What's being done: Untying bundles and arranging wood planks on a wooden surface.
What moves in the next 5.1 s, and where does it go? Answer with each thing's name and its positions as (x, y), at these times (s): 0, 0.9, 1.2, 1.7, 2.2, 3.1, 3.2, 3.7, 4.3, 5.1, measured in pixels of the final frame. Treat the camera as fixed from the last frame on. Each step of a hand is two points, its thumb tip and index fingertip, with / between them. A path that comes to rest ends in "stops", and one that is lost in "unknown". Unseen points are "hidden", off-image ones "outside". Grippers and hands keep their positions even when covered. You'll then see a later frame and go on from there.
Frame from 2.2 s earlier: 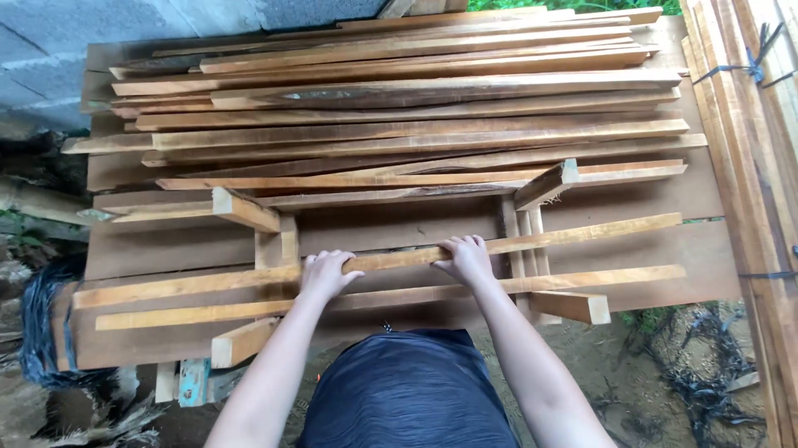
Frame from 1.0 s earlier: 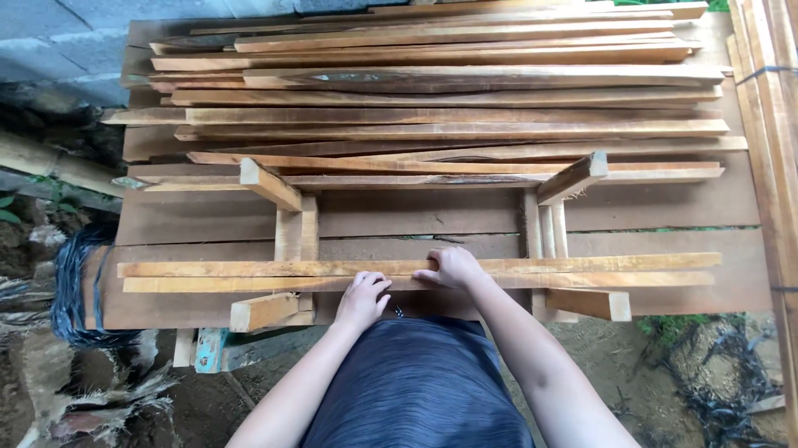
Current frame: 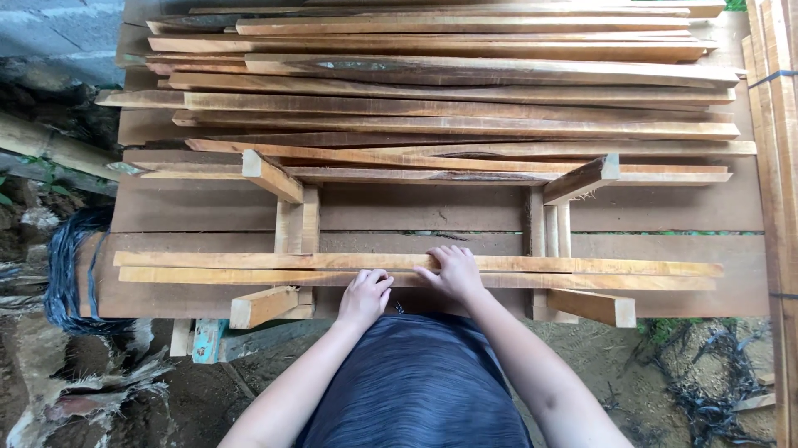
orange plank with pointed end: (453, 163) (453, 163) (453, 163) (453, 163) (453, 163) (458, 147) (457, 148) (468, 132) (450, 124) (433, 220)
pale wavy plank with bark edge: (419, 175) (419, 175) (419, 175) (419, 175) (419, 175) (419, 175) (419, 175) (439, 158) (407, 146) (407, 146)
left hand: (387, 291)/(392, 281) (387, 289)/(392, 281) (388, 289)/(392, 282) (388, 288)/(391, 282) (390, 286)/(392, 279) (388, 191)/(385, 162) (389, 190)/(384, 163) (380, 170)/(377, 145) (400, 163)/(355, 165) (368, 234)/(360, 217)
right hand: (420, 269)/(430, 254) (418, 267)/(433, 261) (416, 263)/(429, 257) (419, 269)/(428, 258) (414, 265)/(432, 264) (489, 173)/(483, 157) (491, 168)/(489, 159) (483, 165)/(488, 146) (476, 174)/(506, 163) (439, 236)/(448, 217)

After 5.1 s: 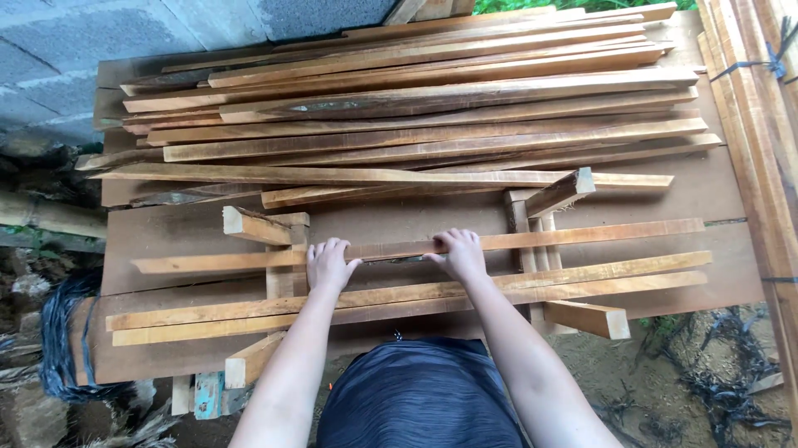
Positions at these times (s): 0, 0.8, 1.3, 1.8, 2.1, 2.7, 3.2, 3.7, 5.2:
mottled yellow wood plank: (409, 292) (409, 292) (409, 292) (409, 292) (409, 292) (409, 292) (409, 292) (409, 292) (417, 261)
yellow plank with brown middle: (409, 309) (409, 309) (409, 309) (409, 309) (409, 309) (409, 309) (409, 309) (409, 309) (415, 272)
orange plank with pointed end: (419, 248) (421, 273) (429, 274) (428, 269) (428, 272) (434, 274) (433, 273) (435, 271) (473, 271)
left hand: (358, 264)/(348, 247) (384, 328)/(374, 295) (379, 322)/(375, 297) (380, 323)/(376, 298) (379, 322)/(375, 297) (379, 322)/(375, 297) (379, 322)/(375, 297) (379, 321)/(375, 296) (410, 309)/(406, 305)
right hand: (428, 258)/(435, 239) (420, 277)/(428, 264) (400, 284)/(416, 271) (402, 274)/(413, 257) (401, 282)/(415, 270) (402, 283)/(405, 265) (404, 292)/(408, 265) (387, 266)/(411, 279) (399, 271)/(426, 276)

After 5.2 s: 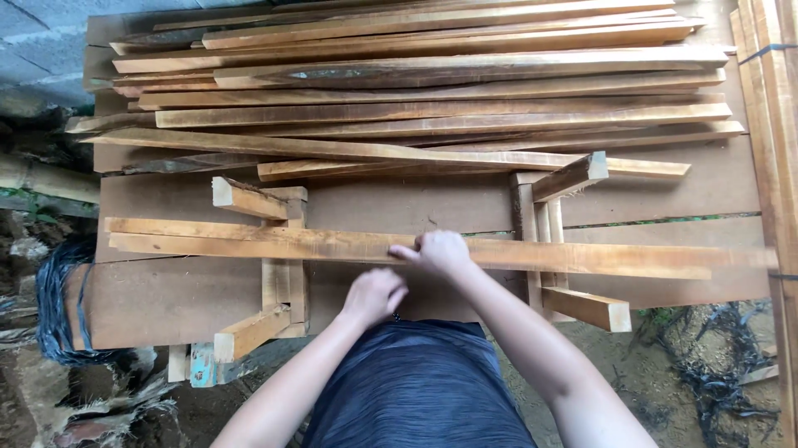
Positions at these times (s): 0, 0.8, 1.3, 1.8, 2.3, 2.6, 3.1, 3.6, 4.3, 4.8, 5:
mottled yellow wood plank: (411, 243) (412, 235) (412, 235) (412, 235) (421, 220) (419, 214) (407, 220) stops
yellow plank with brown middle: (409, 254) (410, 250) (410, 250) (410, 250) (419, 234) (417, 227) (411, 231) (406, 232) (404, 241) (407, 274) (410, 272)
orange plank with pointed end: (468, 255) (432, 281) (439, 285) (443, 283) (443, 269) (439, 272) (431, 286) stops
left hand: (403, 291)/(399, 286) (381, 295)/(380, 276) (377, 301)/(381, 280) (377, 300)/(381, 279) (375, 287)/(380, 266) (373, 292)/(378, 271) (372, 302)/(376, 281) (367, 255)/(356, 229) (369, 261)/(355, 240) (368, 307)/(367, 286) (371, 309)/(370, 290)
right hand: (392, 251)/(420, 258) (400, 295)/(418, 280) (407, 283)/(426, 278) (421, 264)/(436, 269) (429, 249)/(439, 248) (428, 241)/(437, 244) (423, 271)/(441, 287) (428, 245)/(438, 225) (422, 252)/(439, 227) (416, 275)/(433, 269) (412, 278)/(432, 270)

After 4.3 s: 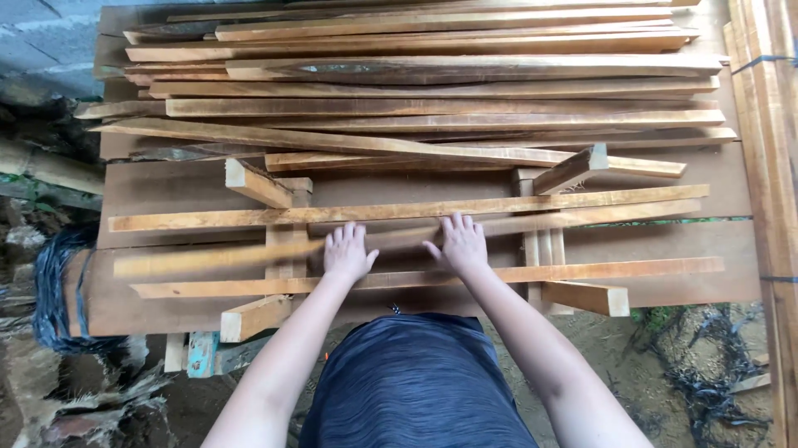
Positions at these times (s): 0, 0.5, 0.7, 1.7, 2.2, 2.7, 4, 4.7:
mottled yellow wood plank: (409, 209) (409, 209) (409, 209) (409, 209) (409, 209) (409, 209) (411, 243) (412, 250)
yellow plank with brown middle: (409, 235) (413, 266) (415, 265) (414, 264) (416, 261) (418, 264) stops
left hand: (374, 254)/(361, 232) (372, 299)/(372, 278) (375, 301)/(375, 282) (375, 297)/(376, 283) (375, 300)/(377, 282) (375, 299)/(376, 280) (375, 284)/(374, 282) (377, 279)/(344, 241)
right hand: (427, 246)/(445, 222) (421, 268)/(437, 262) (417, 270)/(437, 263) (417, 269)/(430, 259) (418, 272)/(431, 258) (417, 272)/(429, 257) (429, 252)/(434, 237) (401, 257)/(417, 247)

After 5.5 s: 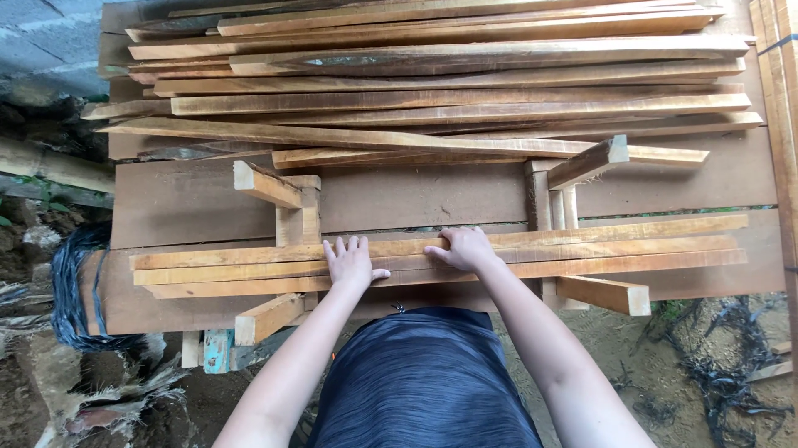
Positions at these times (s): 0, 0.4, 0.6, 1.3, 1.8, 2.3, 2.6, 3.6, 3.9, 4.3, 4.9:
pale wavy plank with bark edge: (401, 141) (401, 141) (401, 141) (401, 141) (398, 141) (433, 114) (396, 239) (399, 214) stops
left hand: (386, 274)/(364, 242) (380, 275)/(362, 245) (380, 273)/(364, 244) (378, 185)/(373, 171) (365, 156)/(362, 133) (360, 134)/(353, 97) (359, 256)/(354, 228) (385, 217)/(373, 205) (394, 159)/(386, 146) (385, 146)/(371, 116) (376, 131)/(363, 102)
right hand: (428, 249)/(440, 241) (426, 252)/(438, 243) (427, 250)/(439, 242) (466, 168)/(477, 143) (478, 156)/(481, 134) (524, 125)/(540, 91) (503, 239)/(510, 211) (467, 196)/(473, 186) (461, 126)/(474, 98) (463, 133)/(481, 105) (461, 124)/(483, 95)

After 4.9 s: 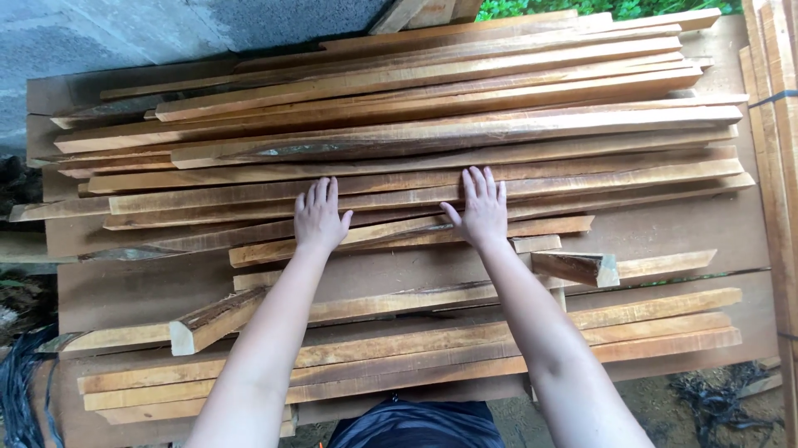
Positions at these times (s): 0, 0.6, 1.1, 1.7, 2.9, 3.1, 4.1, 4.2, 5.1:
brown saw-marked plank with pale end: (421, 179) (416, 182) (410, 193) (380, 233) (408, 359) (408, 358) (413, 369) (414, 374) (413, 382)
left hand: (350, 213)/(333, 181) (348, 216)/(333, 181) (349, 220)/(336, 186) (341, 247)/(332, 229) (354, 379)/(339, 346) (371, 370)/(360, 342) (356, 380)/(352, 355) (359, 384)/(355, 359) (366, 389)/(357, 365)
right hand: (442, 206)/(466, 173) (443, 213)/(464, 174) (446, 210)/(464, 179) (462, 230)/(471, 213) (437, 364)/(440, 341) (446, 363)/(450, 341) (447, 377)/(447, 354) (446, 381)/(447, 357) (432, 391)/(443, 367)

